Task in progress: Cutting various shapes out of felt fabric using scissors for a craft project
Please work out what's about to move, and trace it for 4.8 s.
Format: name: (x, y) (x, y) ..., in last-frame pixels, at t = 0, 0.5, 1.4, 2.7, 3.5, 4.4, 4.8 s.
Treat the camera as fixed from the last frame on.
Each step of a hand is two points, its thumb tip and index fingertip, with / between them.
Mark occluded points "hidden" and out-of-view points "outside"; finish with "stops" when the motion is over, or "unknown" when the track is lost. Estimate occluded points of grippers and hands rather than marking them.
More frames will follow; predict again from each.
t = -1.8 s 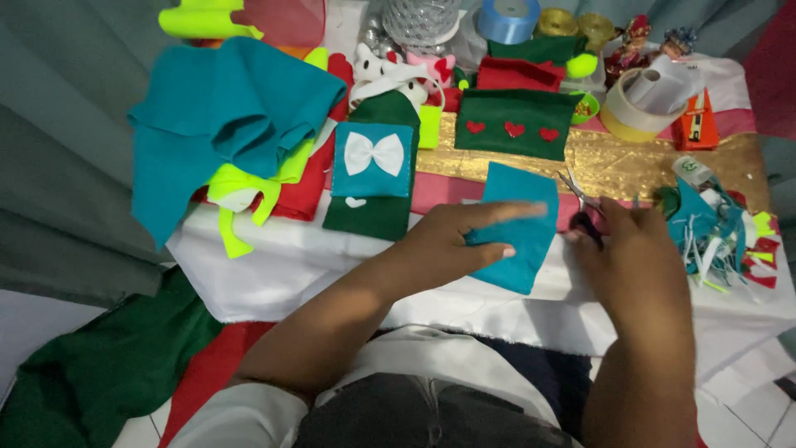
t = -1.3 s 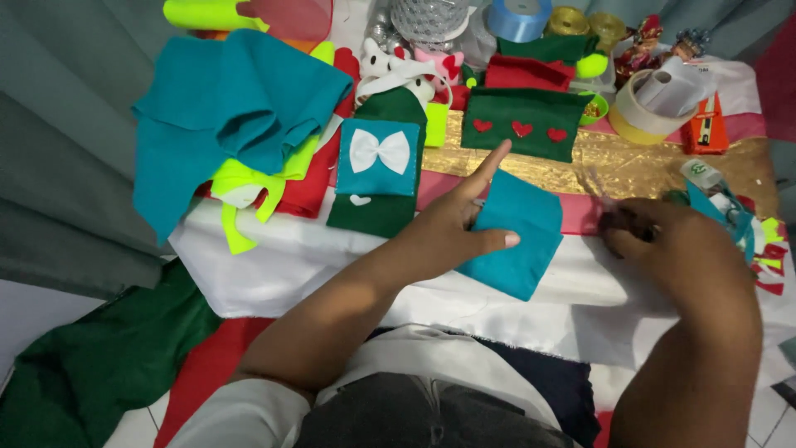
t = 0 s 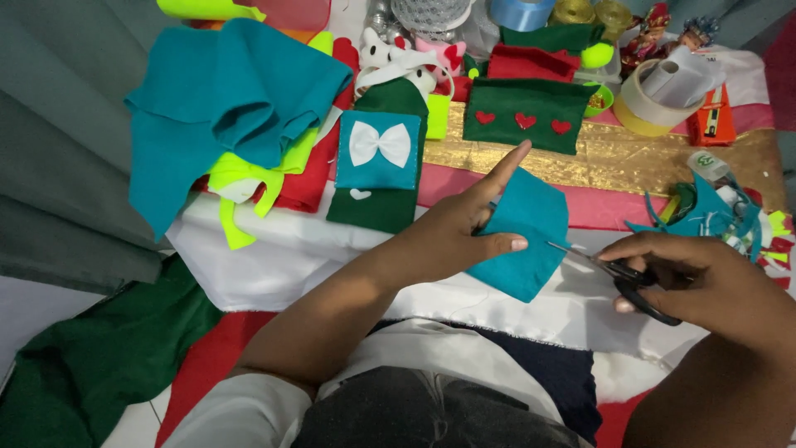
black-handled scissors: (618, 276) (618, 271) (614, 266) (588, 259) (581, 256) (571, 250) (563, 253)
right hand: (635, 306)/(604, 264) (629, 305)/(604, 259) (630, 295)/(605, 256) (607, 293)/(575, 247) (604, 284)/(570, 244) (588, 280)/(569, 238) (583, 284)/(562, 237)

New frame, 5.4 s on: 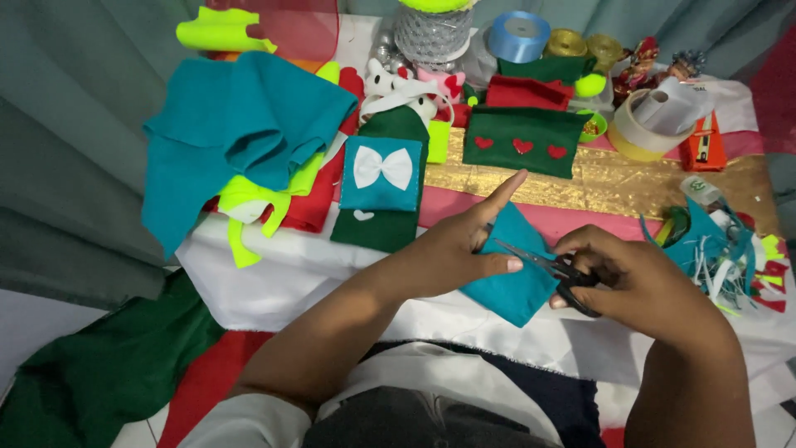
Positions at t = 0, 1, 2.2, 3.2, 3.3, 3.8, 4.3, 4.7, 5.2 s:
small teal felt pouch: (515, 265) (515, 251) (519, 229) (540, 219) (533, 215) (535, 224) (526, 231) (510, 232) (513, 237)
black-handled scissors: (560, 273) (667, 254) (583, 258) (565, 274) (565, 274) (565, 274) (565, 274) (565, 274) (554, 262)
left hand: (508, 267)/(523, 174) (506, 253)/(520, 165) (504, 243)/(506, 159) (520, 237)/(520, 208) (510, 224)/(511, 219) (522, 218)/(492, 245) (507, 228)/(498, 228) (501, 246)/(505, 212) (496, 243)/(504, 201)
right hand: (575, 302)/(559, 259) (663, 290)/(676, 227) (588, 280)/(574, 256) (571, 230)/(579, 216) (558, 235)/(565, 219) (557, 233)/(562, 244) (558, 236)/(550, 243) (585, 247)/(603, 217) (545, 265)/(575, 249)

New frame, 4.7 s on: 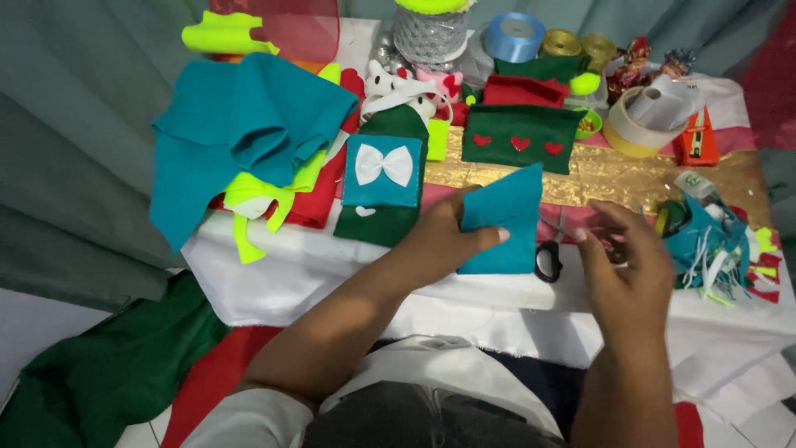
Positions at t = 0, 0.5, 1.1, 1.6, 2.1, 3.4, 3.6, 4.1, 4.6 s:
small teal felt pouch: (506, 224) (510, 228) (514, 246) (515, 251) (513, 250) (518, 252) (517, 253) (515, 251) (520, 255)
black-handled scissors: (555, 245) (549, 249) (647, 260) (622, 276) (618, 270) (615, 266) (614, 263) (612, 257) (604, 259)
left hand: (498, 237)/(501, 205) (492, 234)/(500, 194) (493, 246)/(504, 199) (493, 251)/(504, 214) (495, 250)/(507, 219) (499, 251)/(513, 224) (499, 252)/(513, 223) (497, 251)/(511, 222) (500, 257)/(518, 223)
right hand: (580, 236)/(596, 206) (542, 256)/(571, 240) (660, 295)/(653, 236) (627, 304)/(604, 253) (630, 300)/(605, 251) (632, 295)/(591, 237) (634, 291)/(588, 236) (623, 290)/(591, 234) (628, 288)/(583, 226)

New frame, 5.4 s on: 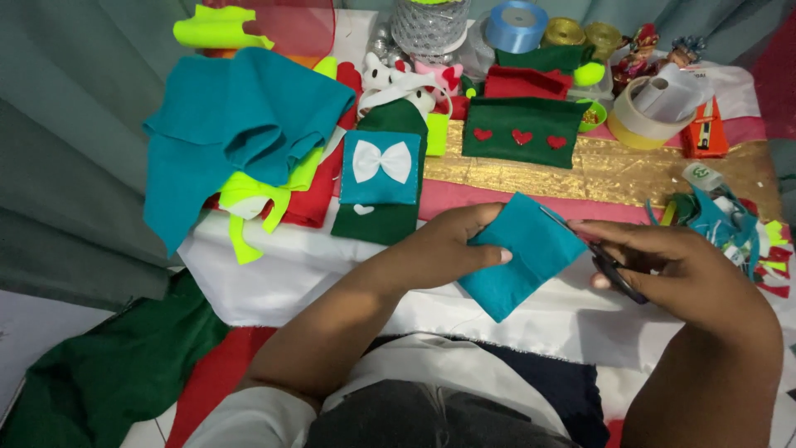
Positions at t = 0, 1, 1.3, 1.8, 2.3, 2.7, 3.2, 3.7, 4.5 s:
small teal felt pouch: (520, 255) (519, 255) (519, 259) (518, 258) (519, 259) (519, 260) (519, 261) (517, 263) (514, 235)
black-handled scissors: (599, 255) (593, 254) (593, 257) (588, 251) (589, 249) (589, 250) (588, 250) (583, 245) (670, 249)
left hand: (501, 257)/(516, 219) (499, 259)/(520, 226) (502, 261)/(522, 227) (500, 261)/(519, 228) (498, 262)/(524, 226) (498, 263)/(522, 219) (495, 264)/(523, 222) (494, 264)/(518, 220) (496, 234)/(507, 214)
right hand: (633, 285)/(581, 227) (622, 276)/(573, 221) (599, 278)/(563, 217) (607, 268)/(562, 218) (611, 269)/(563, 224) (610, 271)/(568, 224) (608, 277)/(567, 225) (611, 268)/(571, 221) (671, 276)/(694, 228)

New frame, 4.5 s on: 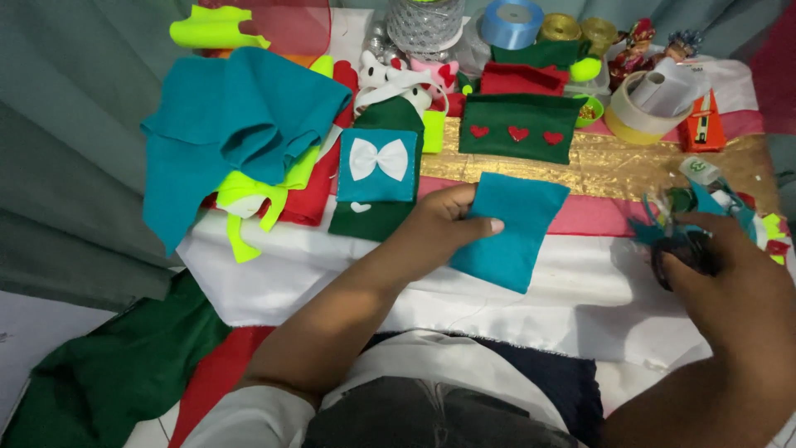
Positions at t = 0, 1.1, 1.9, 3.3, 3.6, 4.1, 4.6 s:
black-handled scissors: (669, 244) (625, 253) (625, 251) (610, 244) (608, 241) (609, 239) (673, 237)
left hand: (495, 230)/(505, 210) (501, 243)/(516, 217) (501, 243)/(515, 215) (501, 244)/(514, 226) (500, 244)/(515, 224) stops
right hand: (671, 271)/(694, 222) (660, 284)/(612, 234) (662, 279)/(611, 229) (639, 270)/(583, 219) (637, 268)/(586, 219) (632, 262)/(589, 219) (684, 262)/(662, 195)

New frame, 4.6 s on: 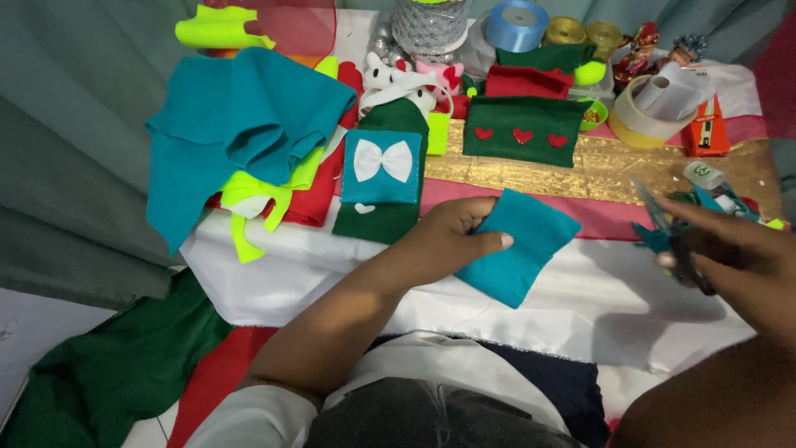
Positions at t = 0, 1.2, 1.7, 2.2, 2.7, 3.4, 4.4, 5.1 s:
small teal felt pouch: (519, 245) (515, 225) (515, 225) (524, 217) (528, 247) (522, 246) (537, 241) (536, 238)
black-handled scissors: (675, 240) (588, 231) (571, 216) stops
left hand: (503, 244)/(520, 220) (498, 217)/(507, 207) (496, 220)/(505, 208) (503, 203)/(507, 212) (487, 218)/(512, 217) (509, 236)/(509, 223) (506, 224)/(521, 178) (513, 225)/(503, 175)
right hand: (687, 265)/(665, 198) (628, 250)/(603, 224) (553, 224)/(548, 222) (556, 221)/(562, 207) (579, 230)/(573, 222) (583, 226)/(588, 195) (560, 240)/(587, 202) (561, 234)/(585, 191)

